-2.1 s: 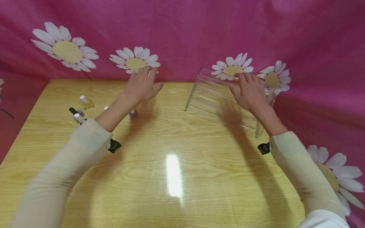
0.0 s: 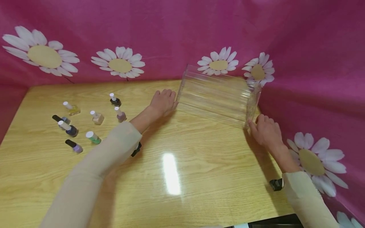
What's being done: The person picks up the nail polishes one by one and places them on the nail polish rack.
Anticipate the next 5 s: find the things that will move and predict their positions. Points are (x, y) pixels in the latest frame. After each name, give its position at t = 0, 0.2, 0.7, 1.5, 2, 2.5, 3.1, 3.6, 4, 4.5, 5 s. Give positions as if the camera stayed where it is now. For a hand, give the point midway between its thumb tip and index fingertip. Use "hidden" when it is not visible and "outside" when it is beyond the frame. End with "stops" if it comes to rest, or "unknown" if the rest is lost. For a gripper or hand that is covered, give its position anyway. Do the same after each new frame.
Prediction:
clear acrylic tiered rack: (217, 96) (217, 96) (217, 96) (216, 97) (216, 96) (214, 95) (205, 93) (197, 94) (189, 94) (182, 94) (179, 94)
left hand: (178, 100) (178, 101) (179, 100) (178, 102) (178, 103) (175, 103) (166, 104) (158, 108) (150, 111) (144, 111) (141, 111)
right hand: (253, 123) (253, 123) (249, 123) (250, 123) (250, 121) (249, 119) (241, 116) (234, 115) (227, 113) (222, 112) (218, 110)

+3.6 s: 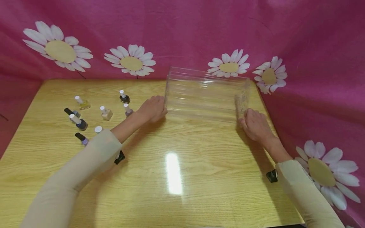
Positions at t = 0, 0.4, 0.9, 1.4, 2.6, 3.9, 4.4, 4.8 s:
clear acrylic tiered rack: (206, 95) (197, 95) (191, 94) (188, 95) (185, 95) stops
left hand: (166, 107) (159, 110) (152, 110) (149, 110) (148, 113) (138, 111) (110, 122) (105, 127)
right hand: (243, 118) (236, 116) (230, 114) (226, 113) stops

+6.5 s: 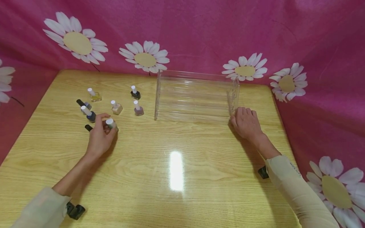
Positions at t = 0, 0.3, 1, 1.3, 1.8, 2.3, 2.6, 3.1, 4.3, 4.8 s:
green nail polish with white cap: (112, 125) (113, 118) (122, 88) (134, 76) (151, 70) (164, 66) (167, 65) (169, 66) (170, 70) (170, 72)
left hand: (118, 122) (119, 116) (129, 89) (140, 78) (157, 72) (168, 68) (171, 67) stops

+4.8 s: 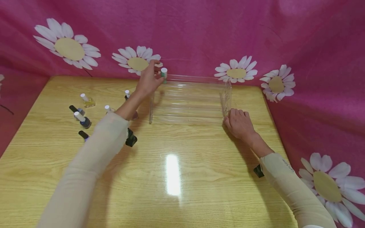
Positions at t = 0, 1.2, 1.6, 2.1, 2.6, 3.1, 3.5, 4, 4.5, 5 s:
mauve nail polish with white cap: (135, 115) (135, 115) (135, 115) (132, 112) (133, 110) (141, 97) (160, 86) (181, 79) (189, 74) (190, 72)
left hand: (166, 73) (137, 96) (135, 106) (138, 110) (138, 109) (145, 96) (163, 87) (183, 79) (191, 73) (192, 73)

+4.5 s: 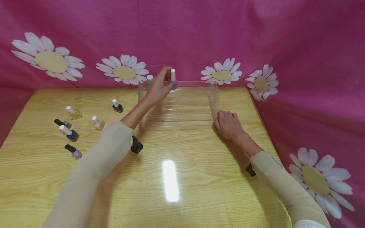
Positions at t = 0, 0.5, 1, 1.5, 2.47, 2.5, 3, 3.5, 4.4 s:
left hand: (177, 78) (178, 77) (181, 81) (181, 82) (165, 80) (164, 81) (135, 88) (108, 100) (73, 135)

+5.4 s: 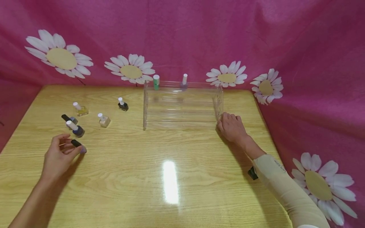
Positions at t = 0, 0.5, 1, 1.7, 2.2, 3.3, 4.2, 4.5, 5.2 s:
lavender nail polish with black cap: (79, 146) (80, 146) (80, 145) (82, 142) (94, 127) (148, 101) (198, 84) (205, 82) (209, 81)
left hand: (83, 140) (85, 141) (86, 141) (90, 139) (99, 127) (150, 99) (200, 83) (206, 81) (211, 81)

